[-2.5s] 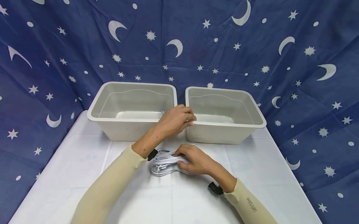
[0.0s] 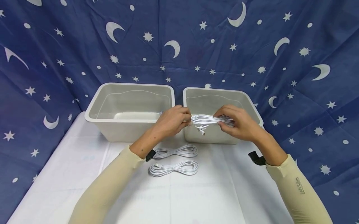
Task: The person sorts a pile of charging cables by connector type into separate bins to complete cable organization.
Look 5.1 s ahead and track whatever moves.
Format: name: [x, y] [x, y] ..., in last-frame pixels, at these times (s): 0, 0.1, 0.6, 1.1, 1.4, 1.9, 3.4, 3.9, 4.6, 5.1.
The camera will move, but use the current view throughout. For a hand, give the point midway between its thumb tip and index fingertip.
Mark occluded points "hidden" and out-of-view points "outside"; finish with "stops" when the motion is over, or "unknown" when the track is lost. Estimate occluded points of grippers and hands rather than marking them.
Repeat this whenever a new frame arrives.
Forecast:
right hand: [216, 121] [218, 119] [219, 114] [217, 114] [218, 115] [217, 118] [203, 138] [192, 147] [181, 158] [175, 163]

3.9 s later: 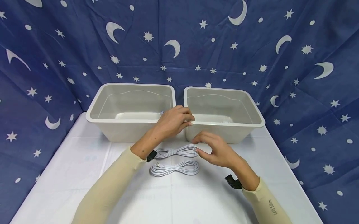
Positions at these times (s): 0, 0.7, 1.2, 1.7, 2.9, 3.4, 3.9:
right hand: [193, 147] [182, 158] [176, 163] [171, 168] [172, 169] [174, 167] [180, 164]

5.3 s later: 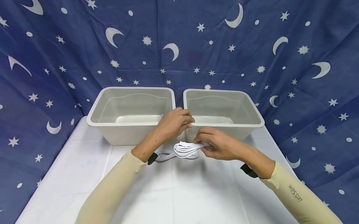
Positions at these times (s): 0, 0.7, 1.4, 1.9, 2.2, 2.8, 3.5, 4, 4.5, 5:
coiled white charging cable: [196, 147] [205, 131] [213, 118] [215, 115] hidden hidden hidden hidden hidden hidden
right hand: [198, 146] [206, 131] [214, 118] [216, 115] [216, 115] [212, 121] [208, 128] [200, 139] [188, 147] [182, 150]

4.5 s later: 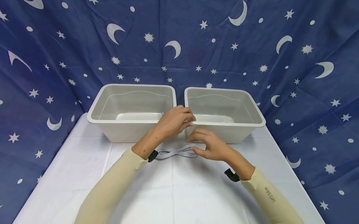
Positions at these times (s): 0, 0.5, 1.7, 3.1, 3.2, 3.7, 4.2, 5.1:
coiled white charging cable: [177, 152] [177, 152] [177, 153] [177, 152] [178, 153] [181, 153] [185, 151] [200, 137]
right hand: [189, 145] [183, 149] [174, 152] [176, 152] [176, 152] [181, 153] [187, 150] [203, 136]

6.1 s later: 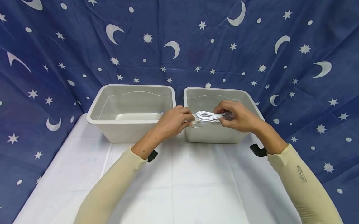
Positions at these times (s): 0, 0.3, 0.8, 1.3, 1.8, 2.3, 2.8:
right hand: [217, 117] [220, 113] [220, 112] [219, 113] [221, 116] [224, 120] unknown

